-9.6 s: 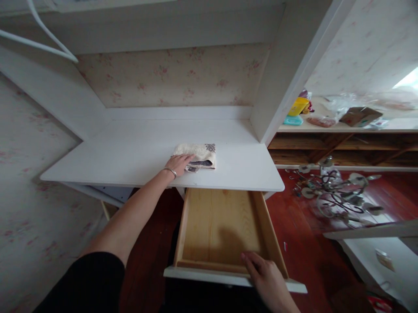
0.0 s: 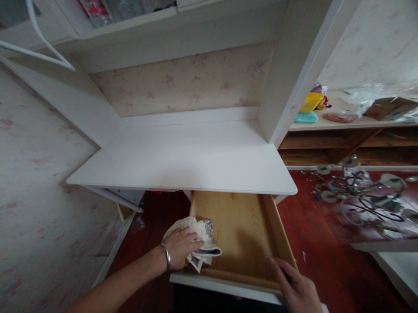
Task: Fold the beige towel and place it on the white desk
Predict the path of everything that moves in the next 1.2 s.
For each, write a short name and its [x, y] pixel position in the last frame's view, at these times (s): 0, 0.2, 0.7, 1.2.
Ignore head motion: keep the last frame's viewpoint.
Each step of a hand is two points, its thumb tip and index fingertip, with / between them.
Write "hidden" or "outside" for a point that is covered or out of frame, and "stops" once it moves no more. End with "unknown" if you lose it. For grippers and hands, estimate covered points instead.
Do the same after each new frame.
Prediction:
beige towel with dark pattern: [196, 241] [197, 221] [202, 202] [179, 208]
wooden drawer with white front: [236, 241] [236, 241] [236, 241] [238, 232]
left hand: [190, 260]/[205, 247] [194, 230]/[203, 224] [202, 203]/[208, 202] [161, 214]/[160, 196]
right hand: [271, 266]/[267, 263] [270, 265]/[266, 264] [269, 277]/[268, 289] [250, 278]/[251, 294]

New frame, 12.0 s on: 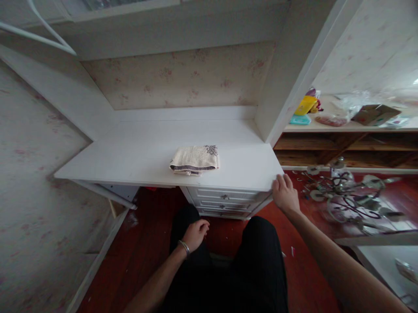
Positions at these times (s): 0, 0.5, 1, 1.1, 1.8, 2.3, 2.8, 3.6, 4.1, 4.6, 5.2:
wooden drawer with white front: [225, 196] [225, 196] [226, 195] [227, 195] [229, 205] [231, 216] [232, 217] hidden hidden [231, 235] [233, 235]
left hand: [207, 224]/[210, 226] [198, 200]/[200, 200] [188, 170]/[188, 163] stops
right hand: [276, 182]/[278, 176] [266, 200]/[265, 195] [225, 205]/[222, 194] [225, 202]/[223, 196] [228, 222]/[225, 227] [232, 249]/[223, 249] [233, 254]/[223, 252] unknown

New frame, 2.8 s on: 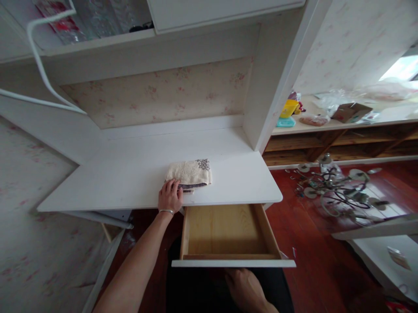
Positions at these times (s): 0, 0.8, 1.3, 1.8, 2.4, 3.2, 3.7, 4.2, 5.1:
beige towel with dark pattern: [189, 174] [189, 174] [189, 174] [189, 174] [189, 174] [189, 174] [189, 174] [189, 174] [193, 184]
wooden drawer with white front: [228, 236] hidden hidden [229, 257] stops
left hand: [181, 189]/[180, 181] [180, 189]/[180, 181] [181, 190]/[179, 182] [181, 191]/[179, 183] [181, 191]/[179, 183] [181, 192]/[179, 183] [187, 195]/[185, 181] [179, 186]/[185, 176] [202, 273]/[205, 270]

